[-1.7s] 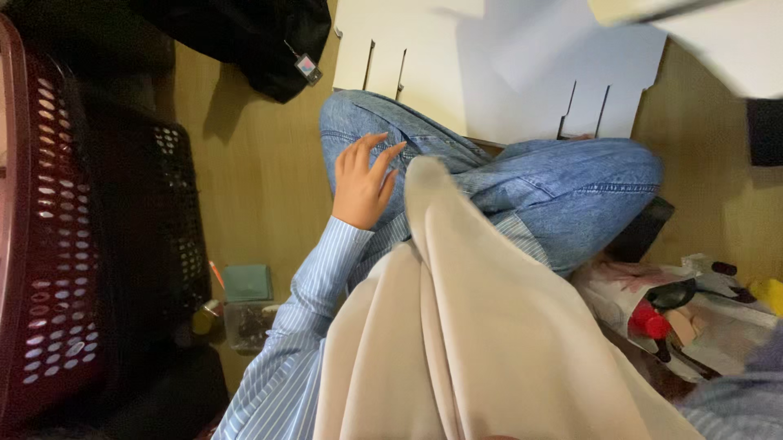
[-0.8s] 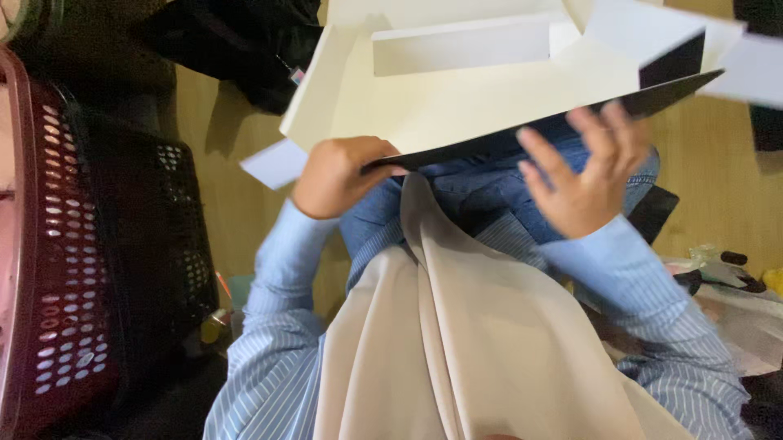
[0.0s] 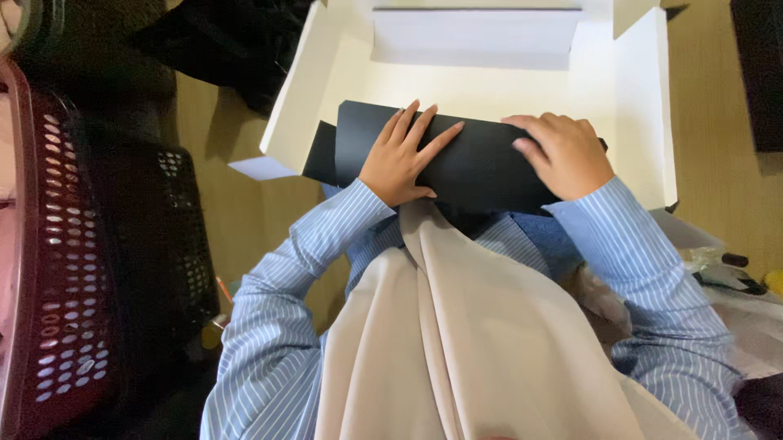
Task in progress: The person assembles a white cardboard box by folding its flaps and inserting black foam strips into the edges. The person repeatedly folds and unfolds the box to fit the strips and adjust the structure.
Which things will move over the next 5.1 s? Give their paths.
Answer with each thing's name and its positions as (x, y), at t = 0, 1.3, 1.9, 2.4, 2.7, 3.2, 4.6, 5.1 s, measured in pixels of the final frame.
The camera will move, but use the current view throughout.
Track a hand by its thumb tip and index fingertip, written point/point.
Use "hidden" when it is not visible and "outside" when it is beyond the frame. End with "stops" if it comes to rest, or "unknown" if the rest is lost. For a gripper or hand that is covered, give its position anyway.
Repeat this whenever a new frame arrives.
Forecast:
black and white cardboard box: (471, 98) (474, 114) (472, 114) (466, 115) (464, 115) (463, 115) (452, 111) (451, 110)
left hand: (429, 197)/(461, 122) (434, 214)/(446, 181) (366, 203)/(379, 158) (352, 199)/(364, 178) (365, 198)/(380, 180) (389, 207)/(405, 181) (435, 226)/(437, 175) (436, 221)/(445, 180)
right hand: (512, 150)/(511, 120) (492, 223)/(485, 184) (541, 227)/(530, 205) (556, 214)/(536, 193) (543, 212)/(531, 186) (522, 213)/(507, 191) (450, 210)/(450, 186) (451, 183)/(458, 183)

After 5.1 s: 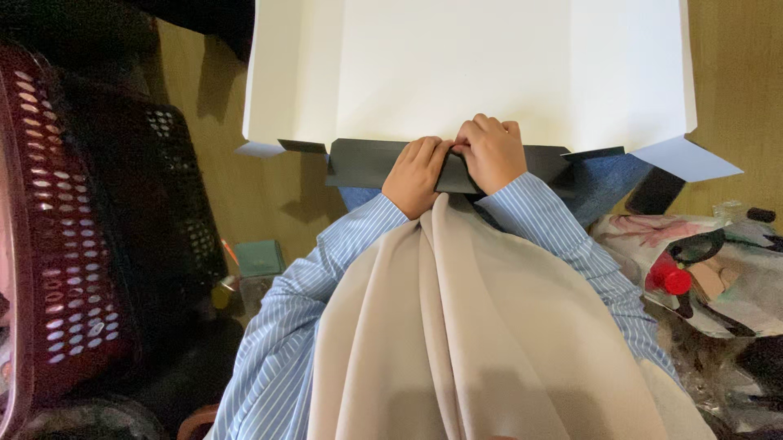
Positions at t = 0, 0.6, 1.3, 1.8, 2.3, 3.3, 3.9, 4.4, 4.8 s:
black and white cardboard box: (455, 64) (458, 70) (454, 75) (454, 72) (452, 74) (475, 88) (482, 92) (480, 93) (475, 90)
left hand: (439, 185)/(449, 141) (441, 176)/(445, 165) (437, 182)/(443, 162) (429, 181)/(443, 156) (424, 183)/(437, 158) (434, 201)/(442, 163) (426, 206)/(431, 179) (407, 203)/(413, 185) (393, 195)/(395, 188)
right hand: (455, 145)/(462, 144) (476, 174)/(465, 160) (514, 185)/(505, 151) (538, 177)/(528, 153) (543, 177)/(540, 158) (511, 186)/(506, 178) (473, 195)/(466, 185) (460, 198)/(449, 188) (427, 193)/(423, 184)

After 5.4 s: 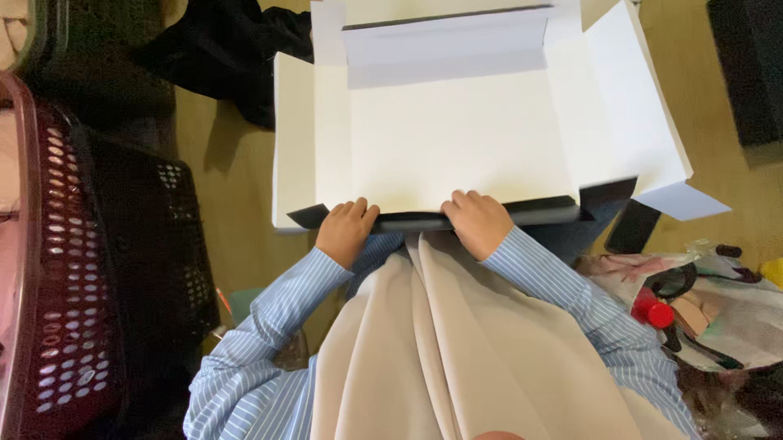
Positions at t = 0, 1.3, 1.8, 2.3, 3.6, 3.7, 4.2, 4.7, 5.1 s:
black and white cardboard box: (455, 137) (455, 149) (452, 161) (459, 151) (449, 129) (455, 127) (455, 123) (459, 133) (452, 136)
left hand: (367, 222)/(371, 213) (265, 155)/(271, 156) (335, 172)/(331, 166) (318, 206)/(330, 168) (366, 192)/(356, 172) (380, 193)/(372, 176) (394, 202)/(387, 193) (386, 210)/(399, 192) (381, 216)/(390, 202)
right hand: (455, 221)/(450, 215) (511, 267)/(503, 222) (500, 281)/(491, 267) (502, 277)/(481, 243) (572, 84)/(586, 53) (619, 98)/(640, 73) (572, 159)/(572, 144) (645, 211)/(587, 183) (603, 168)/(609, 147)

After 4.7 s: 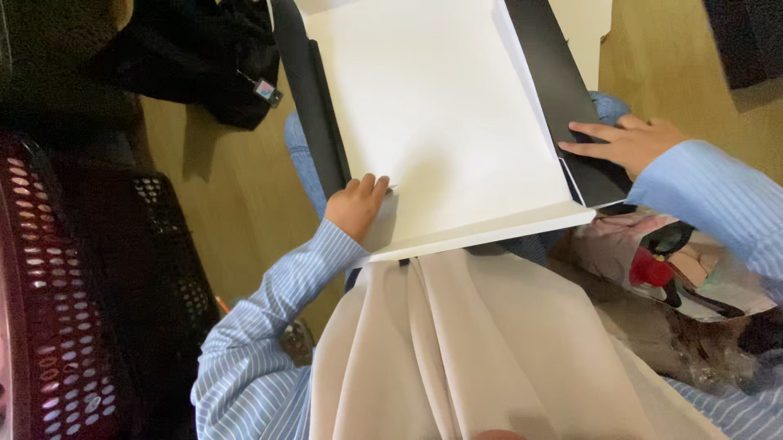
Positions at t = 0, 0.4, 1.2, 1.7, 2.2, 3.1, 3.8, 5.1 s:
black and white cardboard box: (434, 112) (427, 116) (410, 109) (414, 99) (416, 115) (413, 107) (405, 108) (413, 116)
left hand: (369, 200)/(380, 180) (364, 207)/(372, 192) (385, 234)/(385, 216) (371, 213)/(367, 208) (372, 208)/(376, 210) (380, 213)/(383, 210) (368, 245)/(373, 212) (350, 247)/(351, 240)
right hand: (631, 171)/(570, 149) (585, 132)/(589, 109) (503, 232)/(488, 159) (516, 188)/(513, 182) (485, 193)/(488, 191) (477, 212)/(476, 207) (479, 236)/(471, 204) (521, 226)/(511, 215)

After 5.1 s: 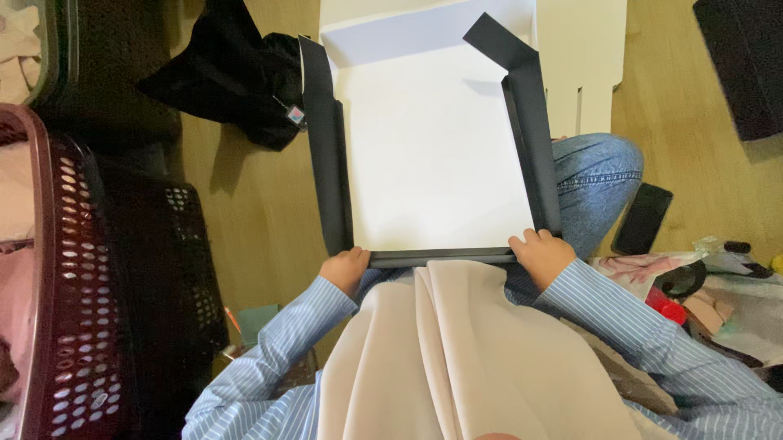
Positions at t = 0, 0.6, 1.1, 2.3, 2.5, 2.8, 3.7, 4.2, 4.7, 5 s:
black and white cardboard box: (431, 149) (432, 153) (436, 155) (438, 167) (440, 173) (440, 174) (446, 181) (448, 165) (446, 138) (446, 131)
left hand: (360, 269)/(362, 262) (350, 266)/(349, 264) (351, 266)/(349, 267) (350, 83)/(351, 63) (360, 86)/(363, 82) (355, 80)/(362, 82) (358, 93)/(370, 91) (361, 81)/(366, 87) (351, 60)/(343, 47) (356, 61)/(360, 55)
right hand: (530, 261)/(521, 250) (520, 268)/(515, 258) (520, 275)/(517, 264) (497, 50)/(498, 53) (496, 58)/(494, 57) (496, 62)/(495, 59) (530, 80)/(522, 88) (529, 68)/(520, 83) (532, 46)/(536, 31) (534, 42)/(534, 34)

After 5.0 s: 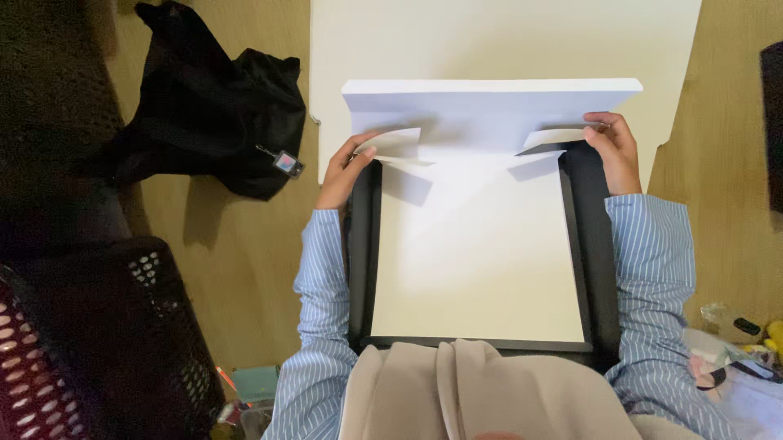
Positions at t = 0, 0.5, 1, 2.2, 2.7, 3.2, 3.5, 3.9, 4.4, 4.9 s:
black and white cardboard box: (475, 235) (466, 245) (472, 260) (483, 296) (486, 303) (477, 289) (477, 291) (476, 283) stops
left hand: (371, 152)/(376, 137) (359, 151)/(361, 151) (356, 162)/(350, 149) (400, 206)/(389, 182) (405, 200)/(395, 180) (404, 208)/(393, 174) (401, 218)/(393, 178) (398, 216)/(395, 173) (399, 218)/(402, 177) (402, 212)/(407, 172)
right hand: (587, 133)/(588, 120) (586, 139)/(598, 128) (633, 163)/(600, 155) (592, 213)/(593, 196) (444, 273)/(432, 243) (422, 240)/(427, 209) (422, 265)/(427, 239) (541, 275)/(537, 253) (530, 256)/(545, 206) (525, 253)/(527, 219)

